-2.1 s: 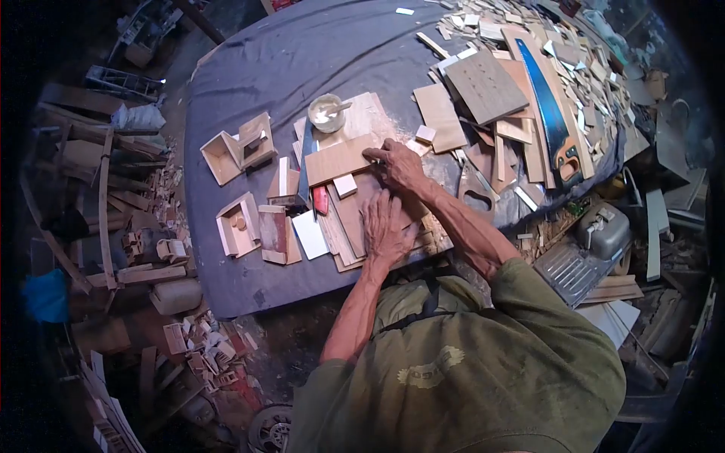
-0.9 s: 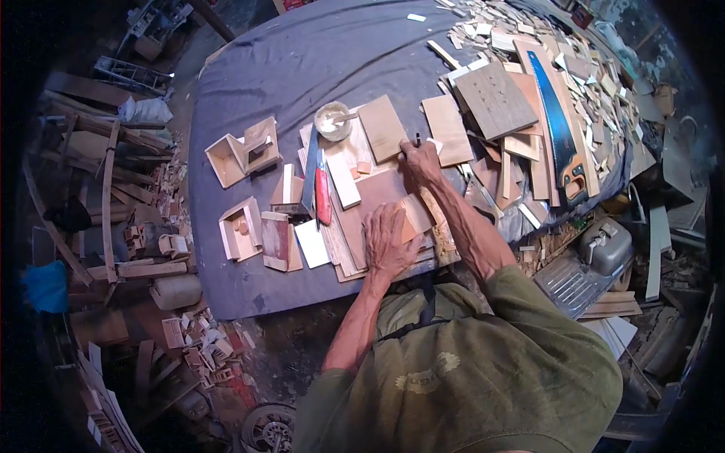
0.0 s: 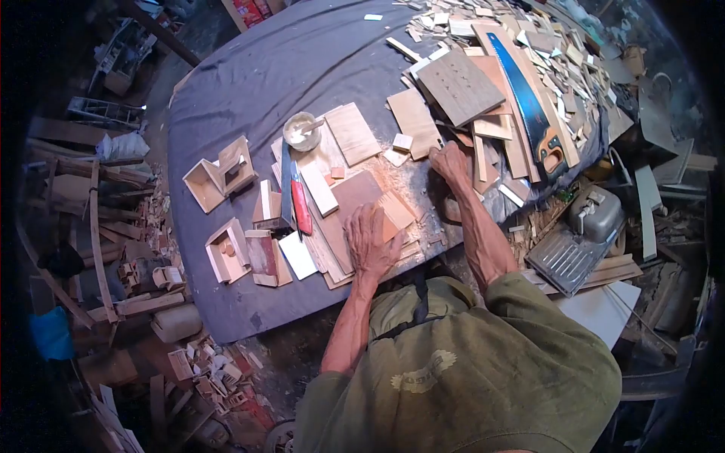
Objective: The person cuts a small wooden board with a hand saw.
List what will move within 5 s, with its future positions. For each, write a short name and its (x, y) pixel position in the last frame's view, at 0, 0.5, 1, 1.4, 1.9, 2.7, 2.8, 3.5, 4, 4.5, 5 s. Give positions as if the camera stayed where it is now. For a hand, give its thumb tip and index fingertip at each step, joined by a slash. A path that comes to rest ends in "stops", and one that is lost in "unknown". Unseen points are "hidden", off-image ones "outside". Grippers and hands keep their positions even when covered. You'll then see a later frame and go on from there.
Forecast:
light rectangular plywood panel: (415, 122) (421, 102) (356, 130) stops
black pen: (389, 150) (391, 148) (393, 147) (413, 176) (430, 182) (326, 174) (332, 175) (349, 173) stops
left hand: (401, 234)/(380, 210) (399, 234)/(380, 209) (399, 235)/(379, 209) (394, 238)/(376, 209) (398, 233)/(381, 203) (391, 234)/(374, 200) (390, 237)/(375, 205) (402, 229)/(385, 200) (402, 230)/(385, 204) (396, 221)/(379, 200) (393, 220)/(379, 201)
right hand: (433, 151)/(446, 154) (436, 129)/(449, 128) (381, 149)/(387, 151) (405, 180)/(414, 180) (424, 181)/(425, 181) (333, 174)/(327, 165) (342, 168)/(336, 157) (424, 204)/(424, 192) (469, 216)/(471, 212) (541, 185)/(561, 181) (549, 167)/(552, 181)

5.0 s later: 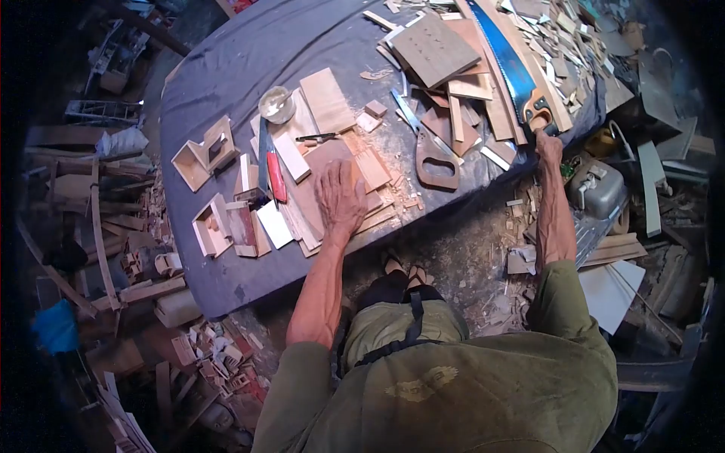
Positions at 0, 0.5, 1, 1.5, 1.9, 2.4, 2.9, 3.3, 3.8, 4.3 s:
large hand saw with orange and black handle: (513, 68) (520, 70) (525, 55) (517, 108) (503, 129) (475, 133) (442, 175) (432, 224) (475, 236) (467, 234)
small orange-brown wooden board: (366, 172) (366, 172) (366, 172) (366, 172) (366, 172) (366, 172) (365, 171) (372, 173) (384, 184) (386, 198)
left hand: (361, 183)/(346, 163) (359, 182)/(345, 161) (355, 175)/(335, 157) (356, 120)/(332, 104) (358, 117)/(334, 96) (351, 119)/(333, 93) (346, 155)/(339, 144) (362, 168)/(352, 160) (369, 176)/(360, 169) (375, 205)/(365, 189)
right hand: (536, 128)/(541, 145) (545, 122)/(542, 126) (554, 94)/(554, 93) (551, 187)/(555, 171) (539, 213)/(545, 193) (520, 222)/(528, 202) (485, 258)/(495, 235) (474, 298)/(485, 273) (504, 311)/(514, 288) (503, 308)/(511, 286)

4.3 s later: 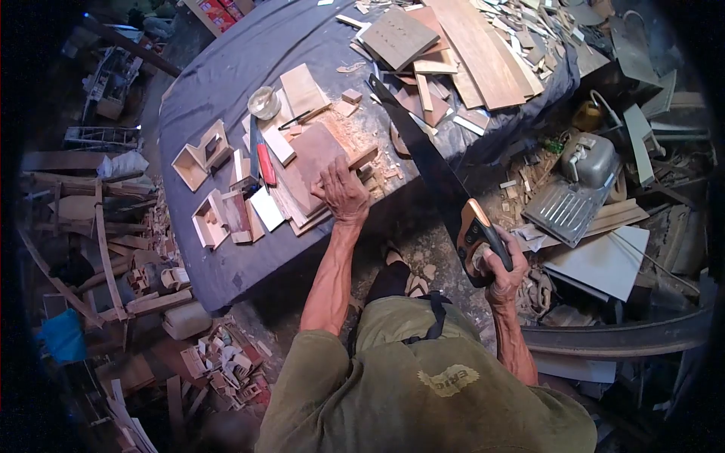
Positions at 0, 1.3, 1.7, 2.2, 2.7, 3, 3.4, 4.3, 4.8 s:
large hand saw with orange and black handle: (436, 178) (407, 191) (404, 193) (410, 201) (399, 216) (399, 218) (401, 217) (387, 199) (400, 220)
small orange-brown wooden board: (359, 160) (346, 150) (348, 149) stops
left hand: (352, 171)/(341, 155) (337, 147)/(332, 139) (338, 145)/(332, 139) (336, 140)/(332, 139) (335, 143)/(332, 138) stops
right hand: (487, 251)/(493, 229) (451, 277)/(460, 247) (448, 281)/(459, 248) (444, 280)/(454, 250) (440, 296)/(448, 262) (441, 298)/(447, 264) (442, 297)/(448, 260) (429, 276)/(434, 240) (444, 296)/(449, 260)

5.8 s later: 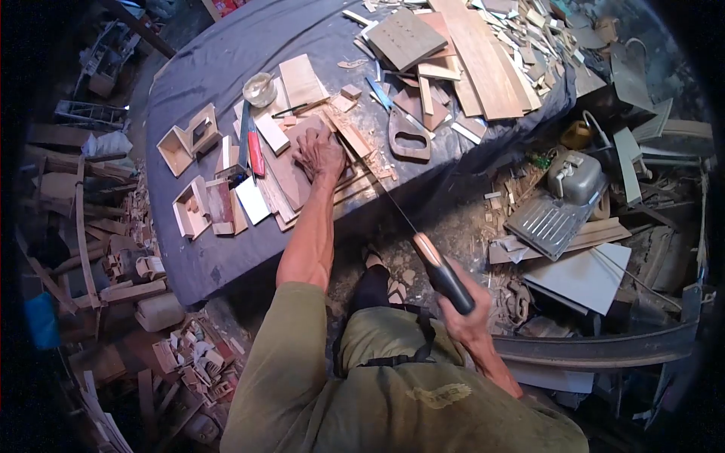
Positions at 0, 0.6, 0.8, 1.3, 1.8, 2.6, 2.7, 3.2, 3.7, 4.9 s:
large hand saw with orange and black handle: (399, 211) (396, 209) (399, 215) (386, 197) (388, 199) (383, 199) (387, 201) (388, 207) (397, 220) (388, 210)
left hand: (331, 141)/(330, 134) (330, 140)/(330, 133) (331, 134)/(328, 129) (331, 140)/(329, 132) (331, 141)/(330, 132) (331, 137)/(329, 133) (331, 135)/(326, 133) (330, 134)/(322, 131) (331, 135)/(326, 132) (327, 124)/(323, 132)
right hand: (437, 291)/(443, 254) (438, 291)/(444, 254) (440, 295)/(446, 259) (423, 276)/(429, 239) (422, 280)/(430, 241) (422, 278)/(427, 241) (422, 282)/(429, 244) (422, 286)/(431, 248) (428, 299)/(437, 264) (420, 292)/(431, 257)

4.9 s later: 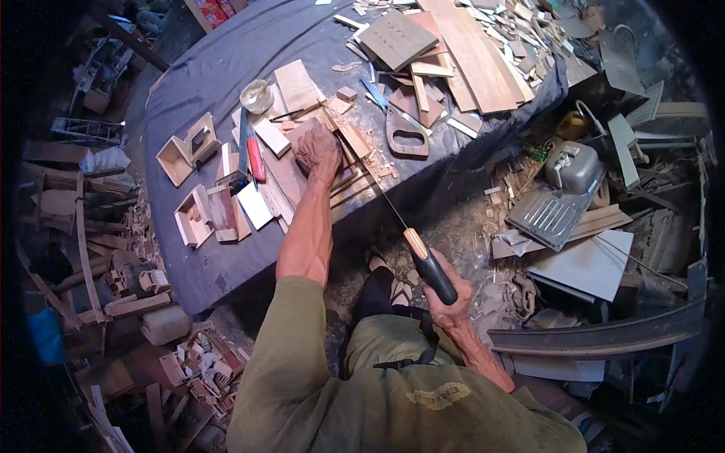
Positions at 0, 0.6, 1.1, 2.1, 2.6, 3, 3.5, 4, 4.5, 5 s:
large hand saw with orange and black handle: (391, 205) (390, 203) (402, 222) (398, 210) (409, 228) (403, 218) (398, 217) (407, 229) (392, 206) (410, 232)
right hand: (427, 285)/(436, 248) (429, 283)/(435, 247) (439, 298)/(446, 265) (434, 287)/(440, 253) (445, 304)/(451, 271) (441, 296)/(446, 262) (435, 294)/(440, 259) (444, 309)/(448, 275) (430, 284)/(436, 250) (443, 306)/(451, 276)

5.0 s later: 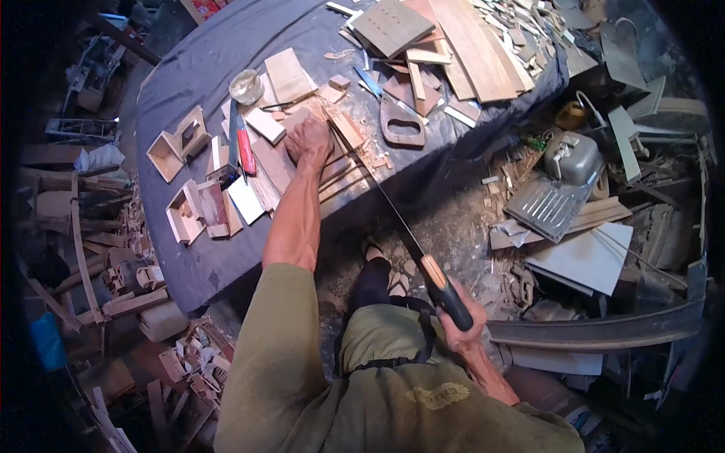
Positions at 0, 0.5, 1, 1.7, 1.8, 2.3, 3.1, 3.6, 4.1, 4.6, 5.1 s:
large hand saw with orange and black handle: (406, 226) (385, 198) (407, 229) (403, 223) (388, 200) (403, 227) (389, 201) (386, 199) (392, 192) (402, 206) (401, 208)
left hand: (314, 123)/(312, 129) (315, 122)/(312, 128) (311, 119)/(309, 127) (312, 120)/(311, 128) (316, 120)/(314, 130) (313, 117)/(311, 125) (315, 119)/(312, 126) (318, 117)/(313, 122) (323, 137)/(317, 128) stops
right hand: (441, 305)/(448, 273) (423, 279)/(428, 244) (444, 305)/(450, 272) (438, 301)/(445, 269) (429, 285)/(434, 251) (439, 302)/(446, 268) (426, 285)/(434, 248) (422, 284)/(431, 243) (426, 280)/(437, 240) (441, 292)/(450, 253) (442, 293)/(450, 254)

